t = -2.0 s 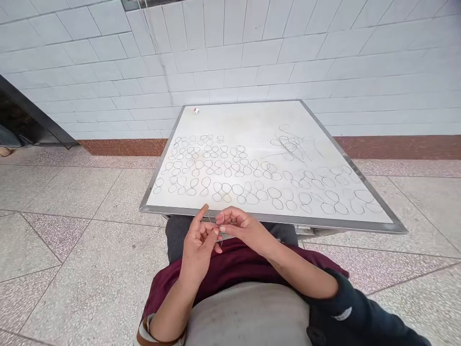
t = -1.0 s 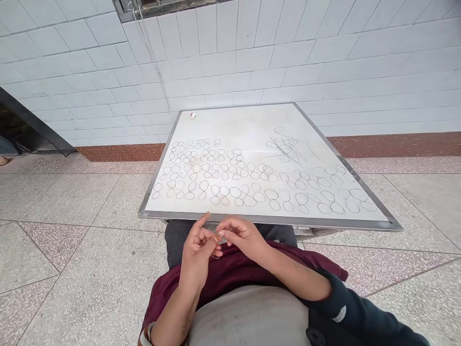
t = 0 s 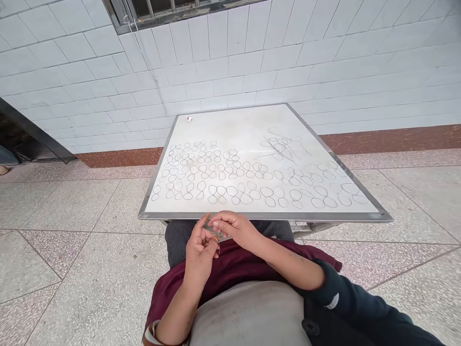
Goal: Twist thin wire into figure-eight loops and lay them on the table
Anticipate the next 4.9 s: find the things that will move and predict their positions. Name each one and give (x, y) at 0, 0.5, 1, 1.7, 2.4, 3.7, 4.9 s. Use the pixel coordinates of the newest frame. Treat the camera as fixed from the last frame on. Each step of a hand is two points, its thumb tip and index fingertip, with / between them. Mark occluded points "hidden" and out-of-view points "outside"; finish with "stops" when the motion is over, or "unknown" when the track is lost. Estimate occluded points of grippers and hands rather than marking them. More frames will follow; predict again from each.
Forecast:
thin wire piece: (215, 237) (215, 238) (209, 240) (207, 236) (209, 229) (221, 143) (220, 143)
left hand: (217, 238)/(207, 215) (218, 240)/(210, 216) (205, 233)/(195, 219) (202, 230)/(190, 217) (204, 224)/(193, 214) unknown
right hand: (213, 223)/(210, 227) (215, 221)/(212, 228) (212, 237)/(214, 234) (209, 238)/(208, 234) (213, 228)/(207, 228) (223, 145)/(227, 144) (230, 230)/(224, 231)

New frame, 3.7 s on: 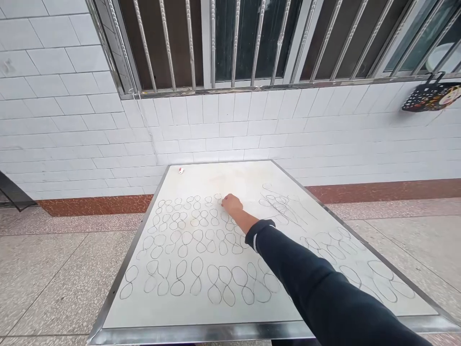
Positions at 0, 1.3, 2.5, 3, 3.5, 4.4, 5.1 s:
thin wire piece: hidden hidden (272, 202) (264, 211) (276, 321) outside outside
right hand: (221, 202)/(224, 201) outside (283, 218)/(277, 216) (278, 232)/(277, 236) (285, 335)/(281, 327) outside outside

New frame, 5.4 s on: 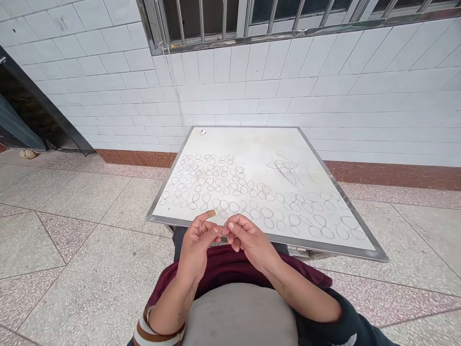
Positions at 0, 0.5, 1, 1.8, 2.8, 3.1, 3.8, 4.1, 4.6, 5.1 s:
thin wire piece: (222, 231) (223, 228) (225, 230) (222, 229) (217, 213) (218, 212) (216, 219) (216, 216) (216, 217) (219, 218)
left hand: (219, 226)/(215, 213) (220, 227)/(214, 214) (226, 237)/(221, 218) (224, 241)/(217, 215) (216, 221)/(211, 204) (212, 215)/(204, 200) (213, 216)/(205, 202) (214, 216)/(206, 204) (212, 215)/(204, 199) (217, 217)/(213, 198)
right hand: (229, 222)/(227, 228) (230, 219)/(228, 225) (229, 221)/(226, 221) (229, 225)/(224, 219) (229, 206)/(223, 214) (223, 205)/(222, 208) (225, 211)/(226, 213) (226, 211)/(227, 213) (226, 213)/(226, 217) (224, 217)/(221, 222)

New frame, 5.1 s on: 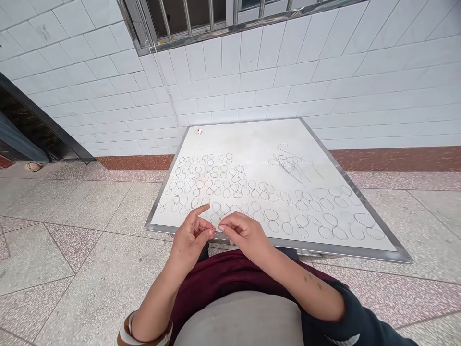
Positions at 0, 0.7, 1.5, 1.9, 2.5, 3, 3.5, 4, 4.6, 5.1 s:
thin wire piece: (217, 229) (218, 231) (226, 227) (223, 233) (223, 236) (223, 236) (221, 236) (221, 239) (222, 243) (223, 243)
left hand: (214, 229)/(209, 207) (216, 233)/(215, 204) (222, 231)/(214, 206) (224, 232)/(214, 210) (224, 233)/(217, 212) (222, 232)/(214, 211) (220, 232)/(211, 211) stops
right hand: (222, 228)/(220, 233) (222, 234)/(218, 233) (228, 222)/(228, 226) (225, 230)/(226, 234) (224, 230)/(223, 235) (224, 232)/(223, 234) (223, 233)/(216, 233) (226, 236)/(210, 230) (226, 238)/(214, 230) (224, 240)/(219, 233)

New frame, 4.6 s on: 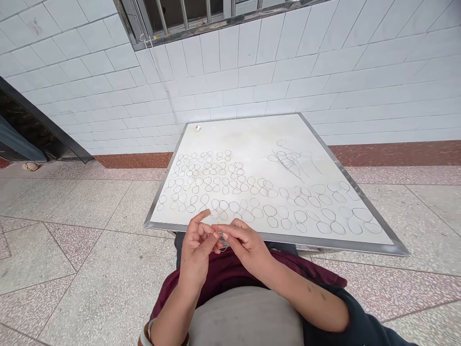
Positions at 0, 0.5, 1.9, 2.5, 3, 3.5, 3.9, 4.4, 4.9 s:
thin wire piece: (221, 239) (222, 240) (228, 245) (228, 246) (229, 251) (231, 251) (229, 249) (225, 245) (213, 242)
left hand: (216, 230)/(209, 213) (217, 231)/(210, 212) (225, 241)/(219, 214) (226, 239)/(218, 216) (231, 247)/(215, 215) (234, 245)/(219, 216) (231, 244)/(220, 218) (224, 241)/(212, 218) (209, 233)/(199, 216)
right hand: (225, 234)/(213, 227) (223, 237)/(218, 229) (231, 227)/(226, 225) (230, 229)/(224, 226) (236, 237)/(218, 225) (237, 237)/(219, 229) (233, 232)/(217, 226) (233, 225)/(219, 222) (212, 246)/(213, 236)

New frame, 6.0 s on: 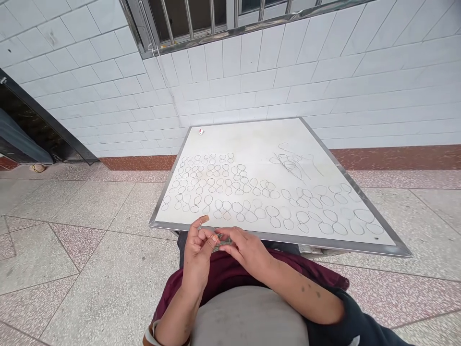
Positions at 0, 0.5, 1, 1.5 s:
thin wire piece: (218, 240) (222, 242) (222, 242) (227, 244)
left hand: (215, 234)/(207, 218) (220, 241)/(211, 217) (221, 241)/(214, 216) (224, 241)/(216, 217)
right hand: (221, 248)/(216, 233) (224, 240)/(225, 244) (225, 238)/(225, 244) (226, 237)/(224, 238)

